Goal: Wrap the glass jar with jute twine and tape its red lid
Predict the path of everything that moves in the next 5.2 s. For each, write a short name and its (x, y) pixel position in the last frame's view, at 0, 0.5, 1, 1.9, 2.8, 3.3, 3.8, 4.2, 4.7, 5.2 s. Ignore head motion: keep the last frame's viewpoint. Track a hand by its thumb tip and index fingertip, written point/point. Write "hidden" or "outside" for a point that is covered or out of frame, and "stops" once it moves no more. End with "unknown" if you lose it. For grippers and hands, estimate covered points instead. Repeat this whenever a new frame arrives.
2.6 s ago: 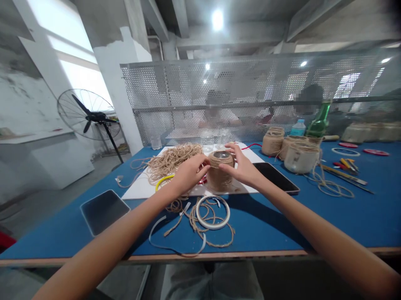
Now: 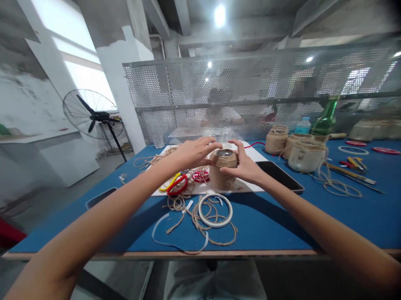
twine-wrapped glass jar: (223, 170) (223, 170) (223, 169) (231, 161) stops
left hand: (214, 163)/(222, 149) (208, 160)/(213, 152) (216, 177)/(210, 146) (215, 155)/(223, 146) (229, 150)/(230, 151) (213, 165)/(204, 164) (203, 180)/(208, 164) (203, 183)/(211, 163) (208, 183)/(211, 172) (207, 184)/(205, 175)
right hand: (223, 170)/(228, 143) (225, 173)/(229, 144) (228, 181)/(230, 151) (243, 154)/(229, 159) (270, 170)/(268, 166) (258, 149)/(254, 150) (219, 185)/(214, 185) (213, 191)/(213, 190) (219, 184)/(217, 184) (219, 188)/(222, 191)

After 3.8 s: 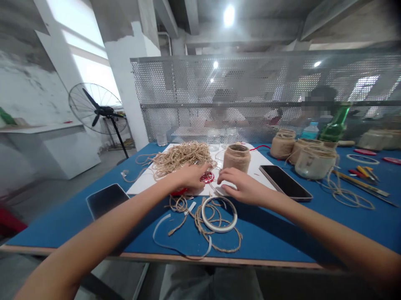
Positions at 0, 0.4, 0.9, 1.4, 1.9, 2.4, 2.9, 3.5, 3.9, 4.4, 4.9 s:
red jar lid with white print: (207, 178) (207, 178) (207, 179) (207, 177) (211, 174) (240, 137) (244, 143) (245, 144) stops
left hand: (207, 181)/(212, 165) (206, 184)/(215, 164) (212, 184)/(215, 174) (211, 186)/(208, 176) (211, 186)/(218, 170) (242, 145)/(243, 139) (244, 151)/(246, 144) stops
right hand: (224, 187)/(218, 187) (217, 193)/(217, 192) (224, 187)/(221, 186) (224, 191)/(226, 194) (226, 187)/(226, 188) (223, 189)/(226, 191) stops

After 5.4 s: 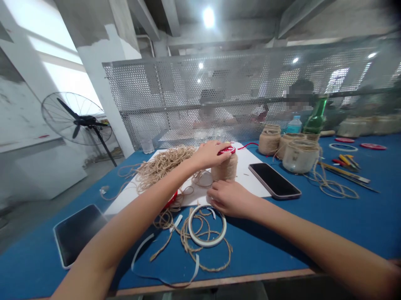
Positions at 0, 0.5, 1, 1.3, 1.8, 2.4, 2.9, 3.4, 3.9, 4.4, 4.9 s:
red jar lid with white print: (226, 150) (224, 149) (224, 149) (224, 149) (221, 150) (220, 138) (201, 195) (201, 188) stops
white tape roll: (207, 225) (207, 225) (207, 225) (203, 215) (209, 209) (214, 207) (235, 217) (232, 211) (231, 209) (229, 210) (228, 208)
left hand: (230, 153)/(231, 145) (219, 139)/(224, 141) (188, 161)/(193, 161) (190, 201)/(196, 199) (223, 152)/(216, 141) (225, 144)/(219, 133) (201, 205)/(204, 188) (212, 200)/(219, 193) (212, 205)/(216, 200) (209, 207)/(214, 200) (211, 204)/(211, 203)
right hand: (211, 199)/(214, 198) (211, 198)/(205, 191) (224, 240)/(221, 242) (214, 219)/(216, 222) (219, 200)/(222, 209) (223, 204)/(222, 210) (228, 188)/(234, 202) (222, 182)/(228, 196) (225, 181)/(230, 195) (228, 185)/(230, 199) (226, 185)/(230, 199)

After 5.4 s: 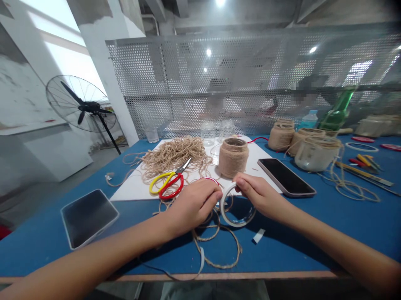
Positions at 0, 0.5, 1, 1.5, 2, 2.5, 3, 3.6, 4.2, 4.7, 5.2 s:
red jar lid with white print: (212, 181) (212, 181) (212, 181) (212, 181) (212, 181) (212, 181) (208, 188) (209, 183) (215, 186) stops
white tape roll: (238, 204) (230, 192) (236, 187) (238, 188) (238, 188) (239, 184) (241, 179) stops
left hand: (221, 195)/(220, 200) (221, 193)/(223, 192) (219, 188)/(220, 188) (224, 188)/(219, 193) (221, 188)/(222, 188) (214, 191)/(213, 196) (205, 184)/(203, 179) (206, 184)/(213, 180) (210, 185)/(221, 183) stops
right hand: (236, 181)/(240, 194) (232, 201)/(233, 197) (231, 204)/(229, 197) (236, 207)/(231, 200) (236, 205)/(231, 198) (235, 199)/(235, 194) (241, 188)/(243, 186) (240, 194)/(238, 186) (243, 191)/(241, 185) stops

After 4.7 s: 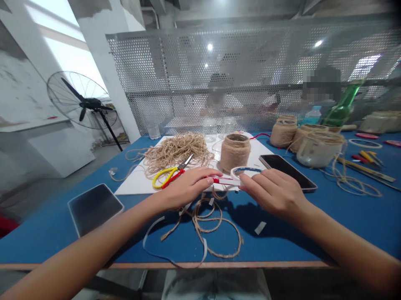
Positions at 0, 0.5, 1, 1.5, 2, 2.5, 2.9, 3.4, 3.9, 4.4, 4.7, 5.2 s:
red jar lid with white print: (219, 181) (218, 181) (219, 184) (217, 195) (216, 194) (221, 195) stops
white tape roll: (246, 173) (246, 173) (243, 175) (238, 174) (237, 173) (238, 185) (237, 186) hidden hidden hidden hidden hidden
left hand: (213, 179)/(223, 177) (214, 179)/(223, 177) (216, 181)/(215, 187) (211, 187)/(217, 179) (208, 183)/(210, 182) (211, 190)/(211, 188) (210, 190)/(210, 189) (211, 190)/(211, 189) (212, 190)/(212, 188) (211, 190)/(211, 189) (210, 190)/(215, 172) (211, 190)/(222, 174)
right hand: (244, 187)/(241, 179) (245, 186)/(241, 179) (241, 186)/(241, 181) (240, 185)/(244, 183) (244, 179)/(247, 180) (240, 187)/(241, 187) (239, 189)/(240, 188) (239, 186)/(241, 188) (239, 184)/(242, 187) (236, 186)/(240, 189) stops

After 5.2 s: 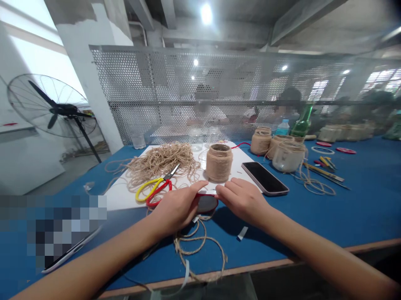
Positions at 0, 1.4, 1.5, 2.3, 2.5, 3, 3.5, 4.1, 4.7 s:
red jar lid with white print: (206, 204) (206, 204) (206, 204) (205, 203) (205, 203) (205, 203) (205, 205) (203, 201) (199, 197)
left hand: (197, 200)/(207, 184) (195, 201)/(200, 193) (195, 201)/(200, 193) (195, 199)/(203, 196) (196, 200)/(203, 196) (196, 198)/(202, 186) (199, 198)/(198, 197) (195, 194)/(196, 191) (189, 187)/(190, 188)
right hand: (218, 194)/(223, 196) (219, 194)/(222, 195) (219, 194)/(222, 195) (220, 194)/(221, 196) (220, 194)/(221, 196) (220, 195)/(221, 196) (218, 196)/(220, 198) (217, 198)/(211, 186) (221, 198)/(206, 184)

